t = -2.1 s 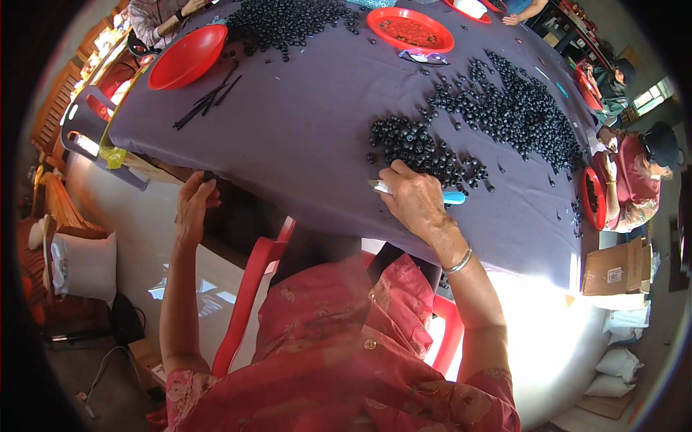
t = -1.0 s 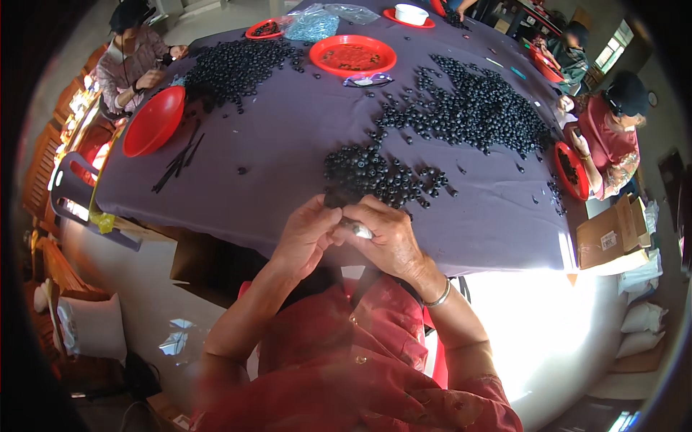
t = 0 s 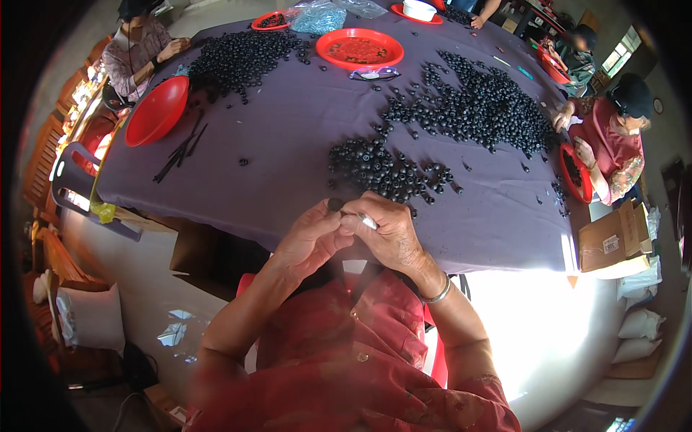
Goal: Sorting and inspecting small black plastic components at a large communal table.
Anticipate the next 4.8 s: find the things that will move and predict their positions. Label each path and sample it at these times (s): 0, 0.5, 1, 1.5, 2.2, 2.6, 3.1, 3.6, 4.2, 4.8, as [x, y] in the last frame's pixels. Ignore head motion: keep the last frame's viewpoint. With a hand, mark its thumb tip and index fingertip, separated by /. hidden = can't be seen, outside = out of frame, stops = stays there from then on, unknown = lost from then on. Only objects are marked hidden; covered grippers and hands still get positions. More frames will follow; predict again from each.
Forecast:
small knife with blue handle and white-wrapped blade: [370, 222] [374, 205] [376, 222] [375, 220] [368, 218] [362, 194] [361, 196] [371, 215] [369, 219] [367, 224]
small black plastic component: hidden [335, 207] [331, 210] [332, 209] hidden hidden hidden [273, 160] stops
left hand: [340, 211]/[343, 210] [329, 197]/[330, 198] [323, 203]/[327, 194] [324, 200]/[327, 200] [335, 207]/[338, 205] [312, 197]/[310, 192] [281, 161]/[273, 156] [343, 208]/[346, 205] [340, 216]/[343, 213] [341, 219]/[341, 215]
right hand: [346, 220]/[347, 211] [364, 209]/[366, 202] [344, 225]/[346, 212] [345, 220]/[349, 207] [346, 220]/[347, 213] [352, 196]/[354, 192] [334, 183]/[336, 180] [350, 222]/[350, 206] [346, 230]/[349, 216] [348, 226]/[346, 218]

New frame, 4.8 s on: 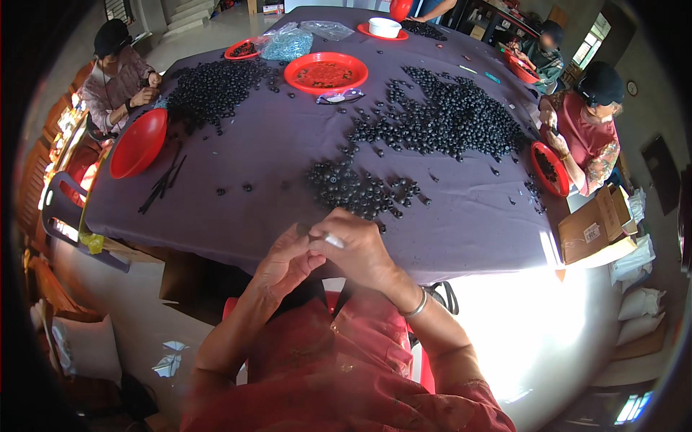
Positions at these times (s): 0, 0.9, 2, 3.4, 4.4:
small knife with blue handle and white-wrapped blade: [336, 242] [336, 255] [341, 243] [390, 224] [351, 252]
small black plastic component: [313, 239] [291, 223] [300, 234] [232, 191] [242, 192]
left hand: [312, 239]/[312, 235] [286, 219]/[291, 219] [293, 232]/[300, 229] [252, 187]/[243, 184] [321, 246]/[324, 240]
right hand: [319, 244]/[316, 237] [311, 256]/[306, 227] [311, 248]/[314, 229] [379, 230]/[381, 219] [327, 260]/[328, 245]

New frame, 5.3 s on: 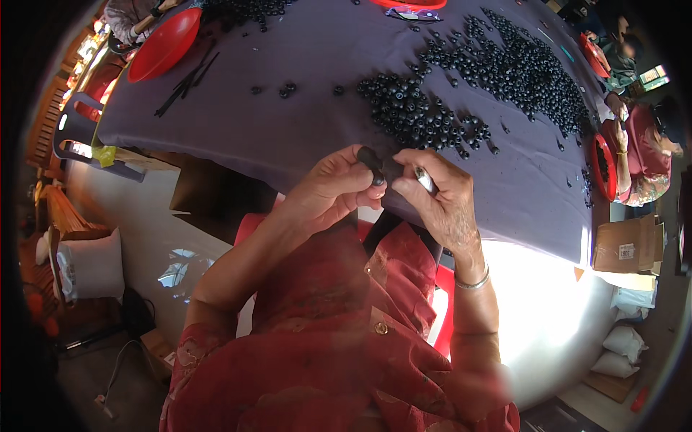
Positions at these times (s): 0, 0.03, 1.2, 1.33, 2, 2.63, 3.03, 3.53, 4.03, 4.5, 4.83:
small knife with blue handle and white-wrapped blade: [426, 180] [424, 179] [399, 148] [418, 169] [453, 182] [429, 189] [411, 197] [411, 202] [423, 192] [414, 192] [410, 191]
small black plastic component: [378, 179] [376, 177] [379, 171] [380, 177] [258, 104] [267, 97] stops
left hand: [371, 169]/[374, 168] [370, 168]/[373, 165] [372, 166]/[379, 156] [369, 167]/[377, 153] [271, 103]/[260, 93] [376, 169]/[379, 163] [365, 189]/[367, 182] [365, 190]/[370, 165] [372, 181]/[379, 170] [360, 165]/[368, 157] [360, 164]/[367, 159]
right hand: [394, 183]/[394, 170] [395, 184]/[396, 168] [396, 157]/[401, 145] [394, 172]/[400, 155] [421, 165]/[434, 159] [399, 176]/[411, 171] [376, 197]/[386, 186] [377, 201]/[380, 188] [392, 189]/[391, 179] [381, 195]/[385, 175] [377, 194]/[384, 174]

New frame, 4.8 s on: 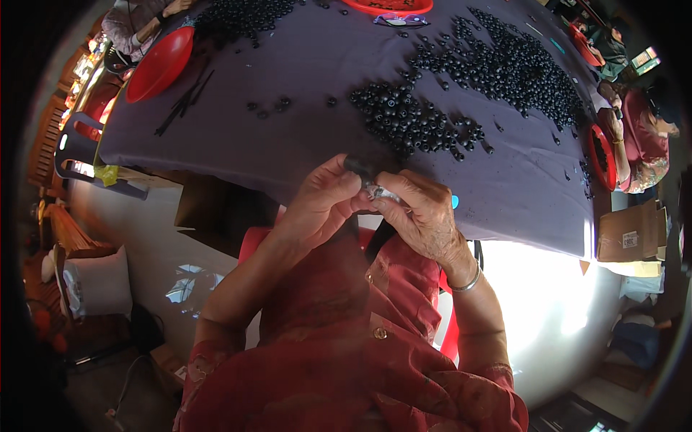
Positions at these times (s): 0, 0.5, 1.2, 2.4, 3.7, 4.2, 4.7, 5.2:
small knife with blue handle and white-wrapped blade: [407, 198] [397, 175] [457, 185] [408, 205] [411, 201] [409, 200] [417, 183] [406, 197]
small black plastic component: [368, 189] [384, 199] hidden [267, 105] stops
small black plastic component: hidden hidden hidden [388, 206] [367, 186] [368, 187] [370, 191] [378, 208]
left hand: [355, 174]/[362, 168] [377, 195]/[383, 196] [325, 155]/[327, 151] [373, 194]/[381, 190] [354, 178]/[360, 174] [355, 181]/[364, 174] [363, 187]/[366, 182] [374, 206]/[378, 186]
right hand: [375, 202]/[380, 182] [395, 180]/[395, 169] [433, 173]/[442, 172] [378, 213]/[383, 198] [374, 208]/[380, 180] [371, 205]/[378, 183] [396, 187]/[399, 167] [377, 202]/[376, 204]

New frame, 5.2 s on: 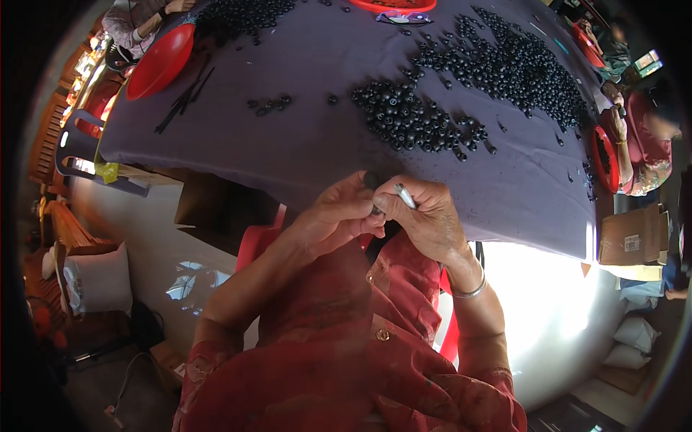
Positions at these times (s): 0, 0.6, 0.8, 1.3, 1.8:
small knife with blue handle and white-wrapped blade: [407, 197] [433, 161] [429, 159] [398, 197] [411, 195]
small black plastic component: [377, 208] [255, 104] [267, 107] stops
left hand: [374, 206]/[379, 185] [273, 100]/[265, 96] [333, 136]/[329, 130] [370, 185]/[371, 181] [367, 186]/[373, 182]
right hand: [377, 201]/[376, 204] [400, 152]/[406, 142] [398, 154]/[404, 146] [378, 197]/[381, 183] [384, 196]/[383, 183]

